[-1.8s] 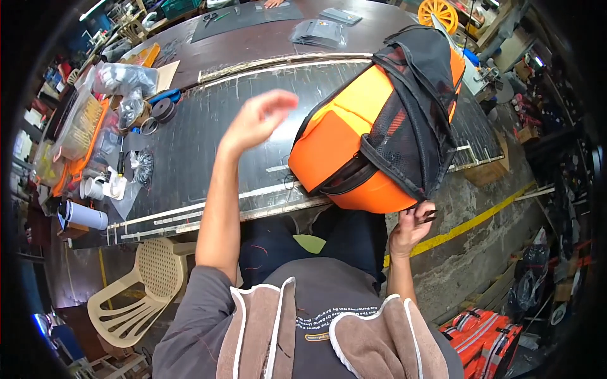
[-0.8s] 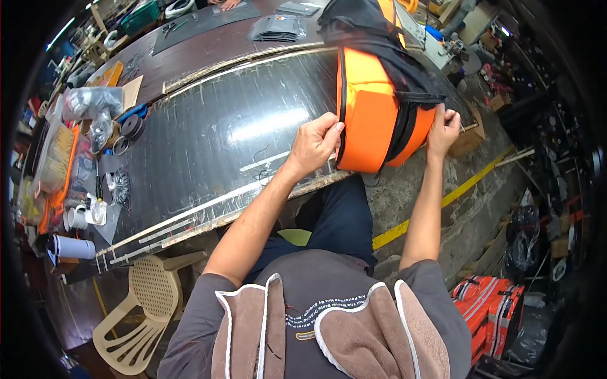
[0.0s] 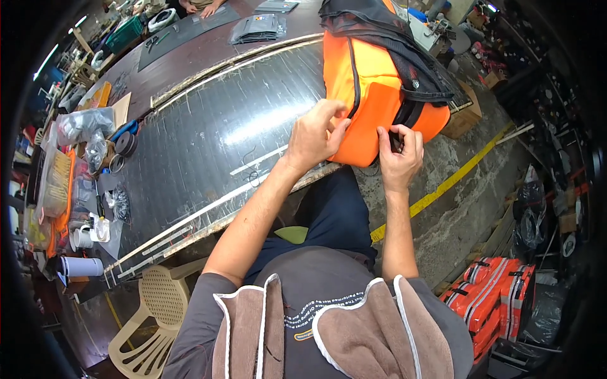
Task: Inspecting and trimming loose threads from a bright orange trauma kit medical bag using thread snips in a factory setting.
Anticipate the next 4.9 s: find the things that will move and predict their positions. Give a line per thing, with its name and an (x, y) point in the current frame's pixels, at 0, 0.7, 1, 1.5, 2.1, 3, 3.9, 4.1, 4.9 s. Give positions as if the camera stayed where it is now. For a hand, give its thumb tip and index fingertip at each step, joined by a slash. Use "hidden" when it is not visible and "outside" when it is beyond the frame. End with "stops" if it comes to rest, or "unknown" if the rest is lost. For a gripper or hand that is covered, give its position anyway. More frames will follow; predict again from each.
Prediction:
black thread snips: (396, 142) (389, 142) (392, 144) (376, 129) (382, 125) (366, 121) (358, 116) (357, 116) (378, 176)
left hand: (342, 119)/(342, 116) (339, 114)/(340, 111) (340, 129)/(343, 125) (336, 125)/(336, 123) (338, 124)/(343, 119) (339, 123)/(340, 119) (341, 126)/(341, 121) (341, 125)/(340, 121) (353, 96)/(337, 111)
right hand: (379, 129)/(393, 131) (376, 132)/(385, 129) (379, 143)/(394, 129) (369, 133)/(380, 112) (380, 129)/(385, 114) (374, 128)/(373, 115) (370, 122)/(366, 112) (369, 123)/(365, 112) (372, 164)/(367, 160)

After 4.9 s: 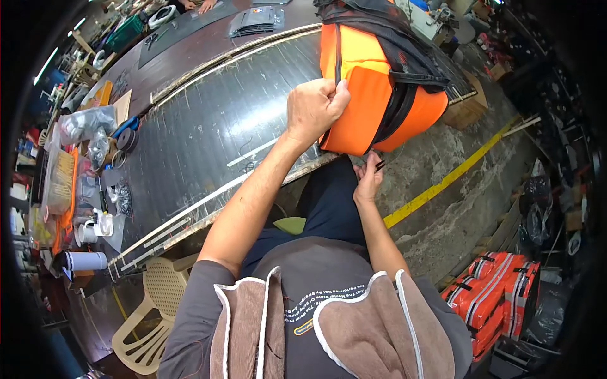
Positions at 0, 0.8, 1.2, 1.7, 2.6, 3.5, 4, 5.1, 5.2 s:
orange medical bag with black mesh flap: (379, 76) (255, 80) (236, 85) (181, 90) (219, 66) (183, 78) (186, 82) (202, 148) (203, 147)
black thread snips: (378, 166) (396, 130) (335, 112) (271, 134) (293, 147) hidden hidden hidden hidden
left hand: (346, 83)/(330, 99) (222, 145)/(228, 156) (229, 159)/(232, 164) (187, 173)/(187, 181) (228, 141)/(215, 147) (198, 167)/(141, 157) (189, 162)/(146, 148) (110, 240)/(121, 224) (109, 232)/(121, 214)
right hand: (372, 154)/(367, 150) (388, 113)/(373, 104) (311, 101)/(301, 96) (244, 135)/(245, 134) (280, 141)/(276, 147) (217, 196)/(206, 181) (256, 180)/(250, 173) (292, 40)/(296, 46) (312, 42)/(316, 48)

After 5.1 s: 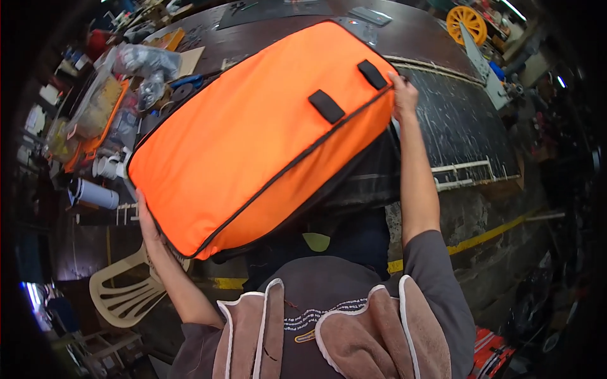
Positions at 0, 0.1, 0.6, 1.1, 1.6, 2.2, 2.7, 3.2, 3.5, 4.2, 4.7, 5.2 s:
orange medical bag with black mesh flap: (266, 142) (267, 142) (315, 128) (320, 125) (311, 123) (316, 124) (330, 115) (337, 113) (329, 129) (327, 133) stops
black thread snips: hidden hidden (462, 146) (470, 149) (471, 165) (468, 166) (460, 156) (409, 129) (376, 161) (372, 159) (365, 160) hidden
left hand: (132, 195)/(148, 182) (134, 186)/(152, 173) (192, 100)/(192, 99) (167, 156)/(171, 150) (207, 168)/(194, 151) (208, 155)/(185, 127) (210, 131)/(203, 116) (321, 147)/(321, 140) (335, 157)/(334, 152) (341, 158)/(338, 161) stops
right hand: (380, 71)/(381, 78) (396, 80)/(397, 86) (459, 128)/(452, 132) (462, 132)/(465, 132) (459, 150)/(465, 147) (451, 152)/(458, 146) (442, 144)/(451, 138) (399, 127)/(406, 125) (367, 156)/(378, 155) (369, 161)/(377, 146) (376, 167)/(374, 158) (366, 168)/(363, 157)

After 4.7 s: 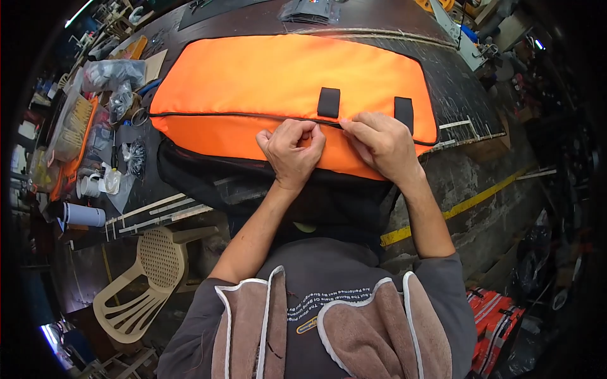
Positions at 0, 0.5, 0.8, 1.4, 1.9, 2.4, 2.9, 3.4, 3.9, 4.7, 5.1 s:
orange medical bag with black mesh flap: (296, 106) (293, 106) (293, 106) (295, 107) (293, 106) (289, 106) (284, 110) stops
black thread snips: (340, 126) hidden hidden hidden hidden (366, 133) (314, 171) (288, 171) (280, 174) (281, 172) (280, 178)
left hand: (317, 128)/(313, 132) (315, 131)/(313, 134) (318, 133)/(313, 134) (316, 131)/(313, 136) (316, 130)/(313, 135) (251, 169)/(254, 181) (263, 168)/(260, 165) (265, 170)/(262, 171) stops
right hand: (352, 133)/(348, 123) (342, 135)/(337, 124) (344, 134)/(338, 124) (341, 135)/(336, 125) (341, 132)/(334, 123) (357, 139)/(365, 124) (307, 177)/(311, 160) (290, 175)/(288, 165) (281, 177)/(281, 168) (280, 175)/(283, 166) (277, 178)/(283, 171)

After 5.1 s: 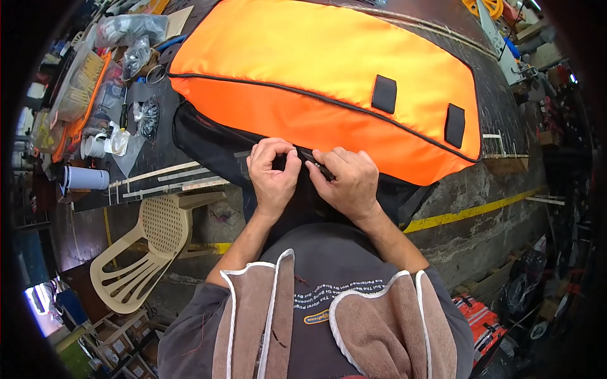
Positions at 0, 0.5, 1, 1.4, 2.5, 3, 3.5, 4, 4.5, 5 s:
black thread snips: (315, 163) (325, 154) (339, 122) (316, 164) (314, 162) (314, 163) (312, 162) (315, 165) (343, 129) (345, 123)
left hand: (294, 153)/(289, 151) (295, 154)/(288, 147) (296, 149)/(293, 148) (296, 149)/(293, 150) (296, 149)/(294, 149) (296, 150)/(294, 151) (295, 150)/(293, 152) (292, 150)/(290, 151) (294, 149)/(289, 143) (298, 142)/(293, 142)
right hand: (312, 163)/(320, 157) (319, 161)/(329, 147) (330, 126)/(344, 112) (311, 163)/(319, 159) (307, 159)/(316, 153) (307, 160)/(315, 155) (305, 160)/(314, 157) (308, 162)/(318, 158) (332, 133)/(345, 114) (336, 125)/(347, 108)

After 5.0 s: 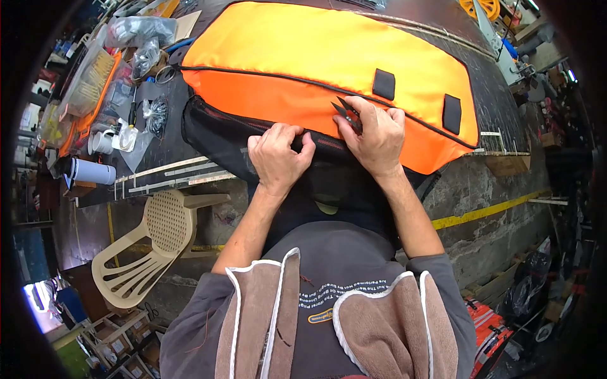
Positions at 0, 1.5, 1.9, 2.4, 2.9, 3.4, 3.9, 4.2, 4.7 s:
orange medical bag with black mesh flap: (330, 83) (330, 85) (329, 85) (329, 86) (348, 88) (341, 76) (339, 72) (336, 80) (336, 85)
black thread snips: (347, 114) (317, 150) (317, 150) (429, 167) (461, 174) (434, 164) (473, 151) (462, 146) (442, 182)
left hand: (303, 134)/(299, 134) (298, 138)/(297, 140) (299, 139)/(298, 141) (255, 151)/(259, 164) (353, 121)/(356, 114) (356, 103)/(358, 93) (330, 114)/(337, 92) (325, 125)/(333, 105) (406, 97)/(409, 86)
right hand: (339, 117)/(349, 99) (310, 149)/(322, 146) (310, 148)/(321, 146) (407, 153)/(427, 143) (447, 158)/(453, 168) (414, 154)/(427, 164) (458, 134)/(456, 150) (445, 132)/(450, 148) (419, 167)/(430, 182)

